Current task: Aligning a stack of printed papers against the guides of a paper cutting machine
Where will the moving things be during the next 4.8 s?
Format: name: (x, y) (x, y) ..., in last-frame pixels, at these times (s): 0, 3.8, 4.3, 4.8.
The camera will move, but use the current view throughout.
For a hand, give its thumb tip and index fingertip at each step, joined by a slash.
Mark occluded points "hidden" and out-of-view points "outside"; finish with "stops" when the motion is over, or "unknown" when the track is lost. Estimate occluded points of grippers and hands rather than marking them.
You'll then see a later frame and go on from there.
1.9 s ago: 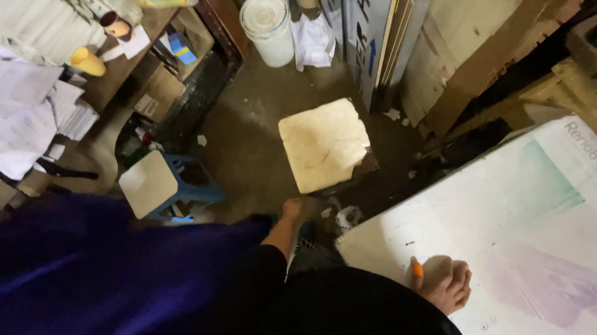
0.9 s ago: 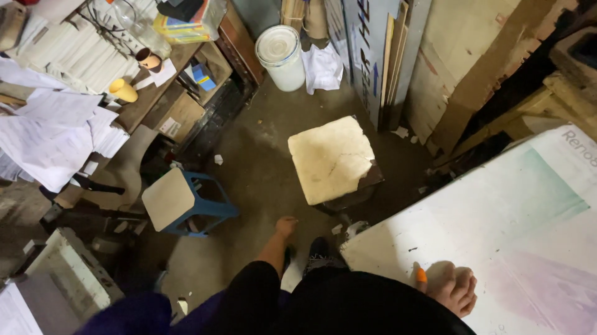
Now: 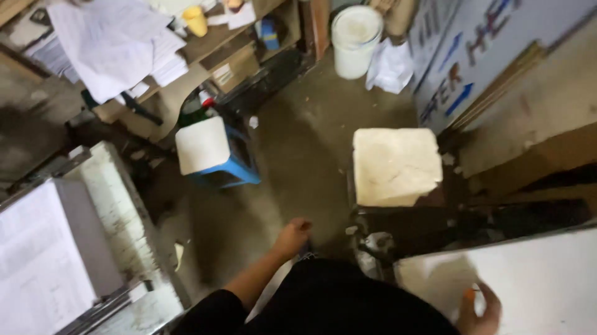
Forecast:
left hand: (309, 231)/(310, 222) (3, 245)/(7, 241) (13, 237)/(11, 236) (76, 241)/(61, 242)

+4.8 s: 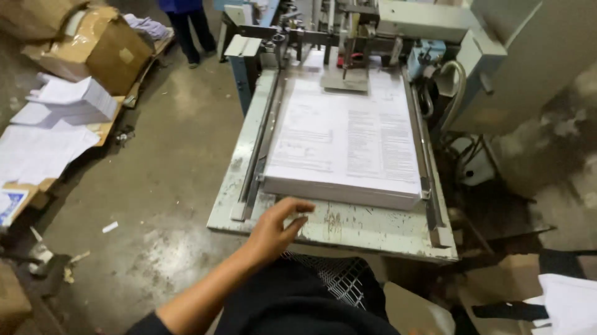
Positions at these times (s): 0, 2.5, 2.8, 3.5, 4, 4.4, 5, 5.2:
left hand: (307, 219)/(315, 208) (395, 105)/(397, 111) (394, 105)/(397, 110) (394, 106)/(397, 110) (401, 107)/(403, 109) (361, 188)/(371, 178) (349, 191)/(359, 179) (348, 189)/(358, 179)

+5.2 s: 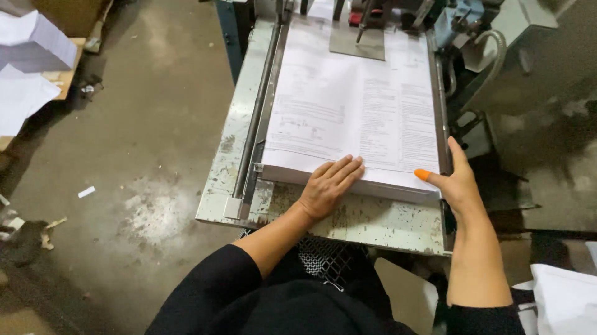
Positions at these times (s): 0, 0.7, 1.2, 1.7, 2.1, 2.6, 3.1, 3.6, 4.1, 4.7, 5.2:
left hand: (351, 180)/(364, 169) (365, 202)/(375, 182) (368, 200)/(377, 178) (369, 204)/(379, 180) (363, 200)/(377, 178) (364, 194)/(378, 176) (367, 200)/(381, 178) (365, 193)/(381, 177) (366, 201)/(382, 181) stops

